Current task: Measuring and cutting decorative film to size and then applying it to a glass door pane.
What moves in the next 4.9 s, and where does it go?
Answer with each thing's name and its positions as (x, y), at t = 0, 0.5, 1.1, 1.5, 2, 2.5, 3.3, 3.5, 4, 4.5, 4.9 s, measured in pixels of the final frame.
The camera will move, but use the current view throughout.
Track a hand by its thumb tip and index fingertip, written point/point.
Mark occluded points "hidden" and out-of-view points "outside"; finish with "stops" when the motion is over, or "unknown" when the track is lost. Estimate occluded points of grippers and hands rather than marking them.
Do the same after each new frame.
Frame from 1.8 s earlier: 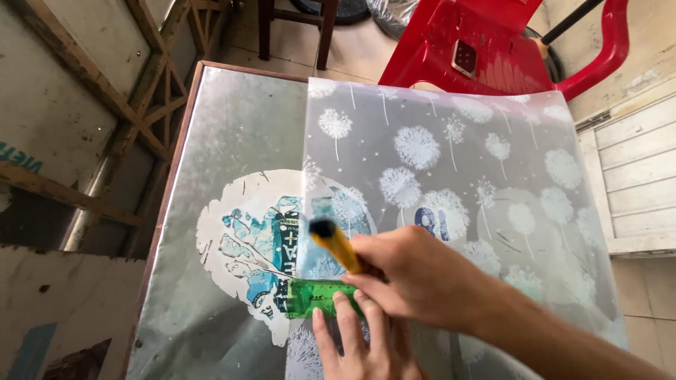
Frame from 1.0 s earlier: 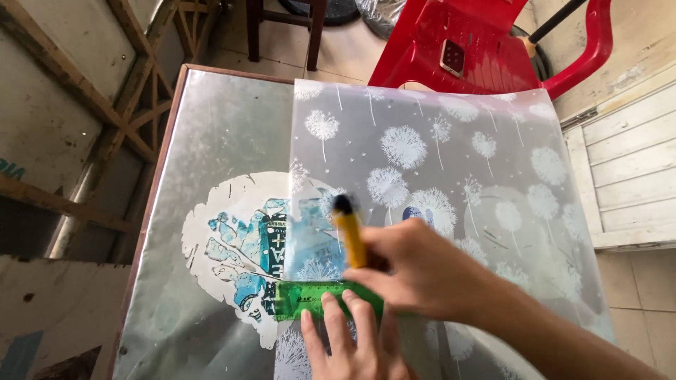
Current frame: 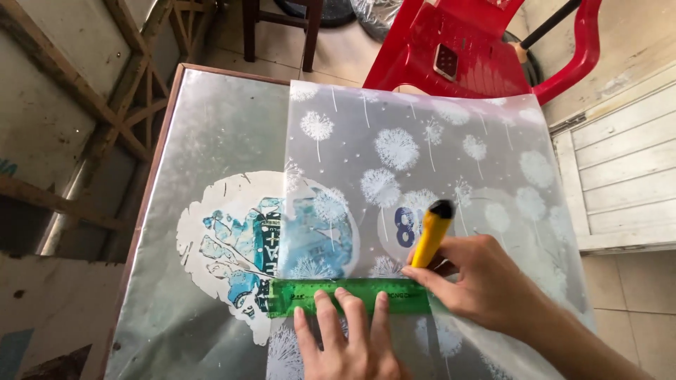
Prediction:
yellow utility knife: (430, 239) (461, 225) (423, 239) (390, 216) (286, 254) (336, 230) (492, 250) (473, 215) (483, 236) (480, 260) (486, 243)
frosted dandelion-pattern film sheet: (425, 211) (425, 211) (425, 211) (425, 211) (428, 221) (437, 221) (418, 218) stops
left hand: (387, 307)/(374, 299) (385, 317)/(382, 301) (386, 306)/(374, 301) (385, 306)/(375, 298) (377, 313)/(372, 296) (381, 330)/(379, 298) (414, 334)/(410, 293) (412, 322)/(406, 294) (412, 290)/(372, 291) (402, 289)/(361, 291) (400, 294)/(362, 295)
right hand: (405, 275)/(404, 269) (414, 252)/(414, 243) (398, 278)/(401, 270) (363, 270)/(356, 259) (248, 225)/(233, 211) (283, 204)/(294, 195) (429, 258)/(424, 245) (430, 252)/(415, 248) (435, 263)/(424, 260) (422, 252)/(411, 240) (433, 269)/(428, 268)

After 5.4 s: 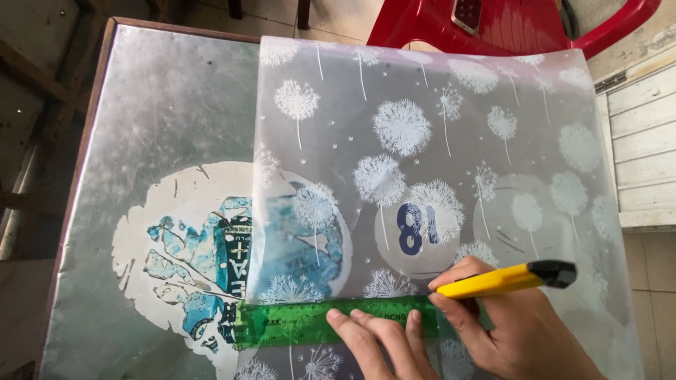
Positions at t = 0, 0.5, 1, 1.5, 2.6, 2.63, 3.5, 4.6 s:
yellow utility knife: (499, 281) (460, 282) (496, 302) (493, 272) (583, 291) (585, 292) (543, 318) (568, 330)
left hand: (409, 314)/(359, 318) (414, 318)/(361, 319) (414, 316)/(359, 318) (416, 317)/(363, 319) (416, 315)/(359, 317) (416, 317)/(359, 317) (426, 315)/(374, 319) (423, 309)/(363, 269)
right hand: (442, 304)/(439, 299) (435, 309)/(431, 294) (439, 312)/(427, 289) (437, 304)/(438, 287) (465, 281)/(502, 284) (466, 279)/(493, 281) (450, 307)/(449, 301) (467, 320)/(465, 307)

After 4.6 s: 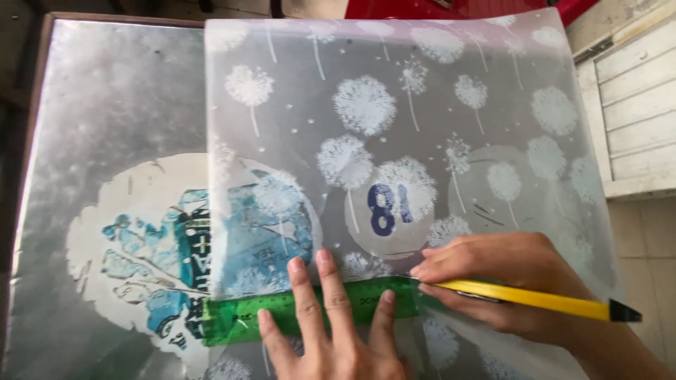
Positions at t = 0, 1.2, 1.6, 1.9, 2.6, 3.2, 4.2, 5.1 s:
yellow utility knife: (526, 299) (519, 277) (521, 273) (525, 277) (516, 274) (523, 277) (506, 284) (532, 279)
right hand: (427, 298)/(423, 284) (432, 293)/(426, 277) (432, 289)/(426, 275) (435, 291)/(431, 275) (432, 285)/(429, 274) (429, 290)/(427, 277) (418, 292)/(415, 281) (437, 292)/(433, 278)

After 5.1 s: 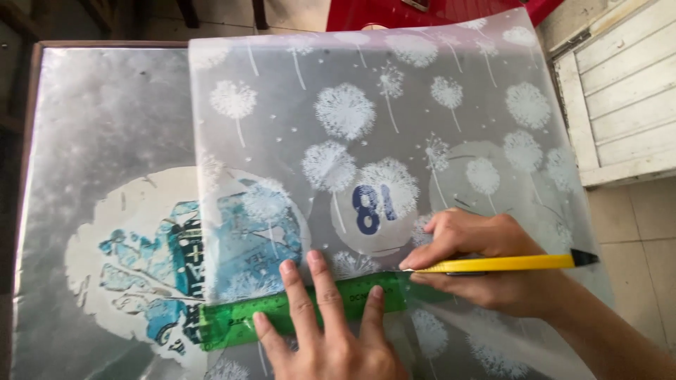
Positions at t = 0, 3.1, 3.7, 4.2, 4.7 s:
yellow utility knife: (499, 264) outside outside outside hidden
green plastic ruler: (315, 309) outside stops
frosted dandelion-pattern film sheet: (382, 198) (441, 316) (441, 368) (433, 327) (379, 251)
left hand: (378, 288)/(316, 255) outside outside outside outside
right hand: (414, 282)/(410, 270) outside outside outside unknown

